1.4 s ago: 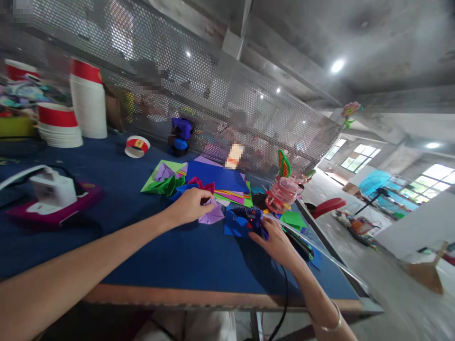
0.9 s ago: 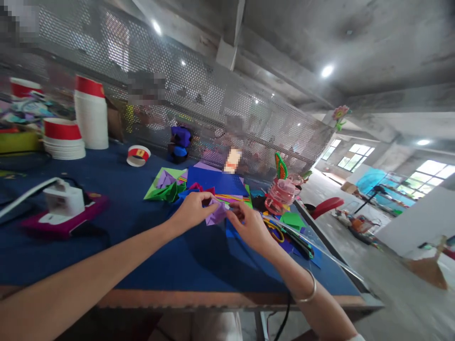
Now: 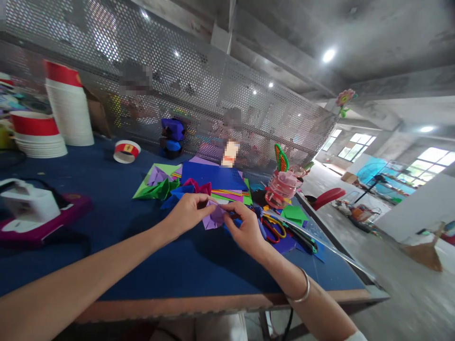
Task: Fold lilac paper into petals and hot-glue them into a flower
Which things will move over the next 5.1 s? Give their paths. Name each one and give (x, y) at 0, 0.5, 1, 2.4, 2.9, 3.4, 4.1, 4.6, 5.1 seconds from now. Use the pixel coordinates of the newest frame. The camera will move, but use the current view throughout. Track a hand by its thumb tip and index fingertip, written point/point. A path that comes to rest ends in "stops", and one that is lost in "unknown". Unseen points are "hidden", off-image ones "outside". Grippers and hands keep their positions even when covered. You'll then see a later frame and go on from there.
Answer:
left hand: (219, 207)/(220, 207) (219, 207)/(222, 207) (222, 211)/(224, 216) (220, 212)/(223, 216) (219, 215)/(222, 216) (214, 208)/(216, 208) (212, 209)/(214, 205) (218, 211)/(221, 209) (219, 212)/(220, 212)
right hand: (225, 215)/(219, 209) (228, 215)/(221, 212) (227, 211)/(227, 219) (226, 215)/(222, 216) (226, 217)/(222, 216) (219, 219)/(221, 206) (223, 216)/(221, 216) (227, 215)/(221, 206) (225, 213)/(222, 215)

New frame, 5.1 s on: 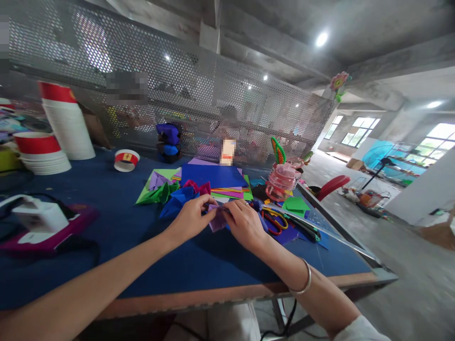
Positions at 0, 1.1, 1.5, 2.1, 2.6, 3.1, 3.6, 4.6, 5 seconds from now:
dark blue hot glue gun: (256, 206) (256, 206) (256, 206) (256, 206) (254, 208) (250, 205) (241, 217) stops
folded lilac paper petal: (217, 217) (220, 219) (219, 215) (210, 203) (212, 205) (210, 207) (211, 213) stops
left hand: (218, 209)/(219, 209) (222, 211)/(223, 209) (221, 208)/(221, 208) (211, 197)/(210, 200) (214, 199)/(211, 203) (213, 200)/(209, 206) (214, 205)/(208, 213) stops
right hand: (224, 210)/(221, 211) (230, 207)/(226, 211) (233, 205)/(227, 209) (222, 226)/(213, 229) (261, 222)/(263, 215) (245, 210)/(247, 212) (239, 222)/(244, 225) stops

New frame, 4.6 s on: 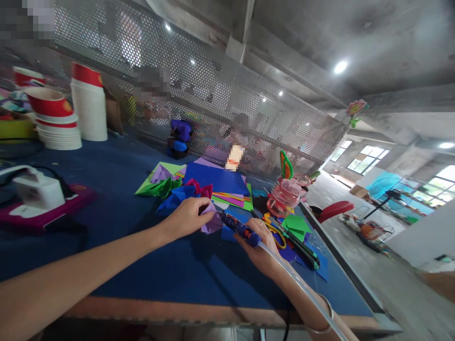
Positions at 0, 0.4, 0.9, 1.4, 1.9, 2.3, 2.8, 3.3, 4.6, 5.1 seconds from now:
dark blue hot glue gun: (242, 229) (241, 229) (244, 228) (253, 219) (258, 220) stops
left hand: (215, 212)/(208, 219) (215, 212)/(206, 218) (215, 207)/(207, 213) (214, 208)/(209, 213) (214, 209)/(210, 213) (215, 205)/(210, 210) (220, 210)/(218, 211) (219, 213)/(218, 216) (213, 218)/(217, 218) (213, 207)/(214, 207)
right hand: (237, 233)/(242, 236) (237, 234)/(242, 236) (239, 232)/(245, 236) (245, 224)/(251, 228) (262, 248)/(263, 241) (229, 223)/(228, 211) (225, 218)/(221, 207) (227, 217)/(219, 215) (220, 222)/(219, 224) (214, 225)/(223, 204)

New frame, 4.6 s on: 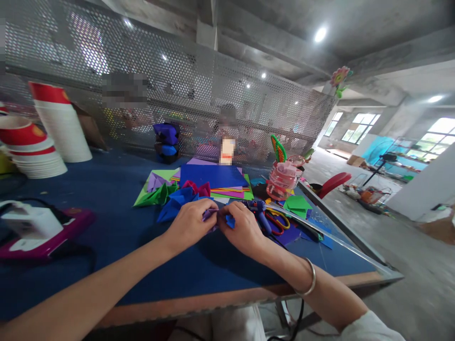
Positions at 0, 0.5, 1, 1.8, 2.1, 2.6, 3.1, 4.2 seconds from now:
folded lilac paper petal: (211, 218) (212, 212) (215, 211) (213, 220) (207, 215) (210, 213) (201, 201) (222, 188)
left hand: (213, 214)/(218, 213) (211, 204)/(213, 203) (212, 205)/(214, 203) (220, 210)/(223, 211) (211, 203)/(213, 206) (215, 203)/(215, 203) (206, 194)/(207, 192) (199, 173)/(198, 175)
right hand: (222, 217)/(221, 218) (216, 221)/(221, 199) (220, 220)/(221, 230) (223, 217)/(219, 218) (220, 218)/(216, 215) (216, 221)/(218, 233) (224, 218)/(218, 224) (220, 231)/(216, 239)

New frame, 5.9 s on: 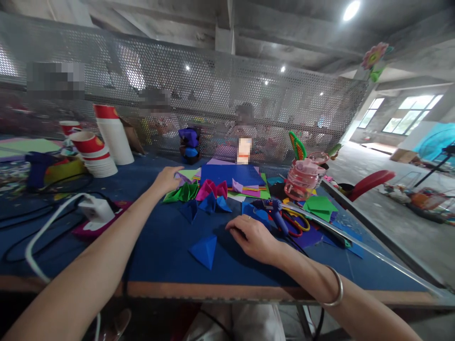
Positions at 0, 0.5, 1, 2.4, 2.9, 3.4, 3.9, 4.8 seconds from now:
folded lilac paper piece: (181, 177) (184, 178) (179, 182) (241, 206) (238, 213) (240, 211) (236, 217) (240, 210)
folded blue paper piece: (204, 251) (204, 251) (204, 251) (196, 248) (210, 212) (208, 195) stops
left hand: (181, 180)/(187, 171) (180, 174)/(181, 174) (180, 179)/(176, 176) (214, 265)/(232, 230) (209, 219)/(215, 212) (244, 212)/(246, 204) (238, 216)/(243, 207) (242, 210)/(242, 202)
right hand: (233, 231)/(226, 232) (234, 230)/(226, 231) (234, 231)/(227, 231) (246, 206)/(245, 206) (242, 211)/(240, 211) (243, 211)/(243, 207) (242, 216)/(241, 220) (245, 207)/(247, 213)

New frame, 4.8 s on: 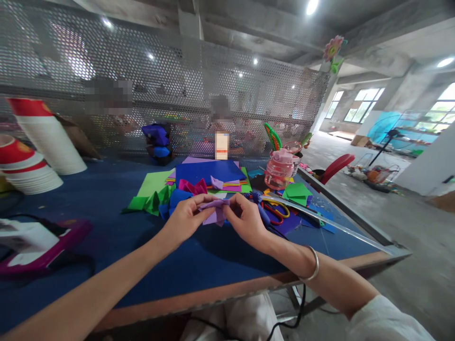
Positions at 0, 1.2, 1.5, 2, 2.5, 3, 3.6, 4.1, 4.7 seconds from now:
folded lilac paper piece: (215, 210) (215, 211) (214, 217) (212, 209) (213, 209) (214, 220) (215, 220) (213, 219) (211, 224)
left hand: (220, 209)/(220, 200) (214, 206)/(218, 205) (211, 210)/(218, 210) (205, 209)/(214, 209) (205, 212)/(215, 212) (219, 211)/(215, 214) (221, 210)/(218, 213) (220, 209)/(220, 212) (216, 215)/(216, 212)
right hand: (224, 206)/(227, 211) (221, 213)/(224, 215) (224, 211)/(218, 211) (224, 212)/(219, 213) (224, 213)/(219, 215) (218, 212)/(216, 209) (219, 210)/(220, 210) (221, 211)/(218, 207) (224, 216)/(215, 221)

